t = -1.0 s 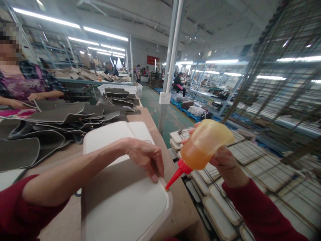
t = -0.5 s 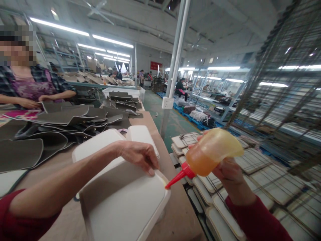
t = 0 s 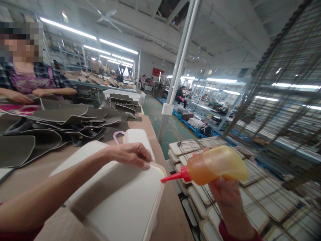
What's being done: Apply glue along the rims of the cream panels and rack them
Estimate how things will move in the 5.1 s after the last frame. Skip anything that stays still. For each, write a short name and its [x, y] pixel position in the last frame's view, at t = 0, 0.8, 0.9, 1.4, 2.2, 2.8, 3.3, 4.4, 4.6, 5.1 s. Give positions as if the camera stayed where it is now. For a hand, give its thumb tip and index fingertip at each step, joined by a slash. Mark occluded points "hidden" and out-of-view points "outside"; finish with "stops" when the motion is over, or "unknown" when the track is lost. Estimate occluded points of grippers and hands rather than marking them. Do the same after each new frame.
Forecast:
glue squeeze bottle with red nozzle: [213, 166] [210, 170] [210, 172] [210, 175] [213, 173] [216, 170] [211, 167] [203, 170] [202, 172] [200, 177]
cream rounded panel: [115, 193] [110, 197] [110, 196] [109, 193] [111, 189] [127, 185] [132, 185] [125, 196] stops
left hand: [152, 169]/[145, 173] [148, 163]/[147, 170] [148, 162]/[147, 168] [145, 158]/[143, 163] [140, 150]/[139, 153] [142, 152]/[137, 152] [140, 148]/[136, 152] [133, 147]/[132, 149] [132, 147]/[131, 149] [133, 143]/[131, 145]
right hand: [218, 174]/[214, 159] [214, 177]/[209, 160] [214, 180]/[209, 160] [211, 181]/[205, 156] [214, 179]/[215, 158] [214, 174]/[225, 159] [209, 170]/[218, 156] [205, 178]/[204, 163] [202, 181]/[200, 162] [201, 187]/[196, 163]

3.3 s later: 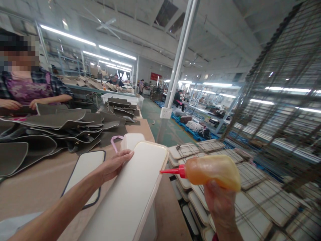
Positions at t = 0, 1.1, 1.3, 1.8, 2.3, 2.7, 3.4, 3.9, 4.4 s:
glue squeeze bottle with red nozzle: [210, 171] [202, 175] [201, 178] [199, 183] [196, 189] [193, 192] [188, 194] [188, 192] [190, 198]
cream rounded panel: [128, 194] [121, 206] [120, 207] [120, 205] [120, 204] [118, 200] [114, 194] [112, 185] [117, 172]
left hand: [137, 154]/[133, 158] [130, 153]/[129, 155] [129, 152]/[128, 155] [130, 149]/[128, 151] [125, 147]/[124, 149] [122, 146]/[120, 148] [114, 146]/[114, 148] [106, 147]/[108, 146] [95, 148]/[100, 143]
right hand: [208, 176]/[216, 160] [204, 184]/[202, 168] [201, 187]/[199, 167] [200, 194]/[194, 168] [199, 201]/[192, 167] [195, 203]/[187, 166] [192, 206]/[184, 169] [190, 204]/[185, 171] [184, 208]/[194, 185]

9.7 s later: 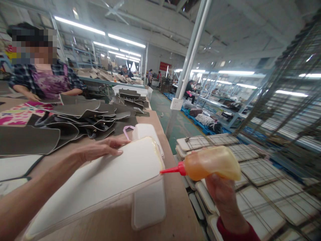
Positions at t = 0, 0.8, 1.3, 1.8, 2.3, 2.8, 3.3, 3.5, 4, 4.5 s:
glue squeeze bottle with red nozzle: [210, 163] [208, 165] [206, 166] [202, 167] [199, 170] [197, 172] [195, 176] [193, 178] [188, 184] [205, 162]
cream rounded panel: [103, 184] [126, 182] [128, 181] [128, 182] [129, 183] [132, 179] [134, 172] [133, 170] [130, 162] [123, 169]
left hand: [124, 153]/[135, 145] [134, 155]/[140, 145] [136, 154]/[139, 142] [136, 153]/[138, 142] [136, 148]/[139, 140] [138, 144]/[141, 137] [138, 139]/[140, 133] [137, 137]/[138, 132] [133, 135]/[135, 130] [127, 141]/[125, 132]
right hand: [210, 170]/[210, 146] [205, 169]/[216, 159] [202, 168]/[213, 157] [198, 172]/[207, 161] [196, 175]/[203, 165] [193, 177]/[200, 168] [190, 182]/[198, 165] [189, 183]/[197, 164] [184, 192]/[191, 165] [216, 162]/[206, 157]

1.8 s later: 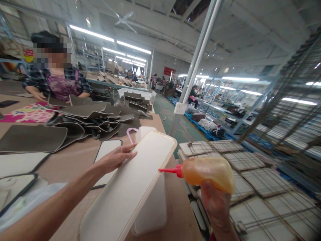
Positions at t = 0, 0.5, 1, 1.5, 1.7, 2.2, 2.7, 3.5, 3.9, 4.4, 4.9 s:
glue squeeze bottle with red nozzle: [206, 172] [203, 175] [202, 178] [200, 181] [198, 183] [192, 189] [210, 168] [216, 157] [210, 159] [216, 163] [211, 171]
cream rounded panel: [131, 184] [133, 185] [135, 181] [138, 174] [137, 172] [134, 164] [127, 170] [113, 195] [110, 196] [116, 190] [129, 185]
left hand: [140, 155]/[142, 144] [141, 150]/[144, 142] [143, 146]/[145, 139] [143, 141]/[144, 136] [142, 140]/[143, 134] [138, 137]/[139, 132] [132, 143]/[130, 134] [124, 165]/[130, 153] [123, 166]/[132, 153] [125, 163]/[133, 152] [132, 163]/[135, 152]
right hand: [202, 177]/[212, 167] [200, 180]/[208, 170] [197, 183]/[204, 174] [195, 187]/[202, 170] [194, 189]/[201, 169] [189, 197]/[195, 170] [221, 168]/[210, 162] [219, 163]/[217, 145] [214, 167]/[211, 143] [217, 169]/[217, 158] [209, 174]/[214, 169]

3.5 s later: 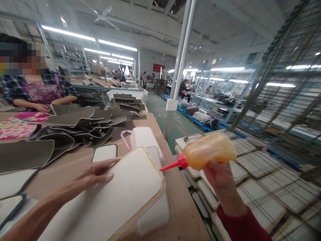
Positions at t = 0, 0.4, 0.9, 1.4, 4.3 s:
glue squeeze bottle with red nozzle: [207, 151] [202, 153] [207, 157] [204, 164] hidden
cream rounded panel: [108, 204] [104, 206] [112, 198] [126, 190] [133, 178]
left hand: [116, 172]/[123, 158] [116, 173]/[125, 158] [118, 169]/[126, 156] [126, 167]/[129, 155] [133, 159]/[138, 148]
right hand: [210, 156]/[207, 138] [205, 161]/[201, 136] [209, 162]/[208, 151] [202, 168]/[207, 161] unknown

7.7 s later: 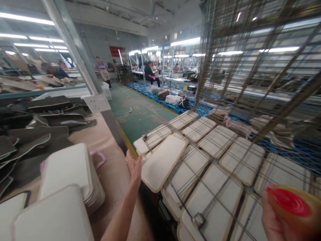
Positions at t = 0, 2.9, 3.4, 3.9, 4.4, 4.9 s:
glue squeeze bottle with red nozzle: [296, 210] hidden hidden [157, 188] [128, 184] hidden
cream rounded panel: [164, 161] hidden [180, 118] [180, 118] [180, 118] hidden
cream rounded panel: [53, 220] [53, 220] [53, 220] outside outside hidden

